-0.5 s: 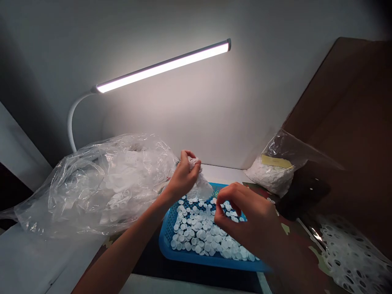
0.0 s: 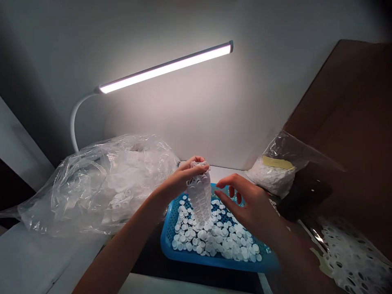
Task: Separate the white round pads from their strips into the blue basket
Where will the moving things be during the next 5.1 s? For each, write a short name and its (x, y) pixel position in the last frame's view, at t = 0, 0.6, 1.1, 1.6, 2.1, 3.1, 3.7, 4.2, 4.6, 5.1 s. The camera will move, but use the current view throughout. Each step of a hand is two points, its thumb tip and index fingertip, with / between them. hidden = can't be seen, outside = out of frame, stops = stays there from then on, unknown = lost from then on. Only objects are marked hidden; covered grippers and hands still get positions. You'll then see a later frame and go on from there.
translucent white strip of round pads: (199, 191) (201, 195) (193, 186) (194, 185) (195, 184) (200, 195) (204, 203) (205, 200) (206, 193) (200, 187)
right hand: (220, 193)/(219, 190) (219, 197)/(215, 201) (216, 253)/(213, 264) (230, 211)/(225, 210) (232, 218)/(225, 216) (221, 206)/(219, 210) (220, 201)/(213, 186) (212, 200)/(209, 197) (212, 200)/(211, 202) (206, 212)/(204, 217)

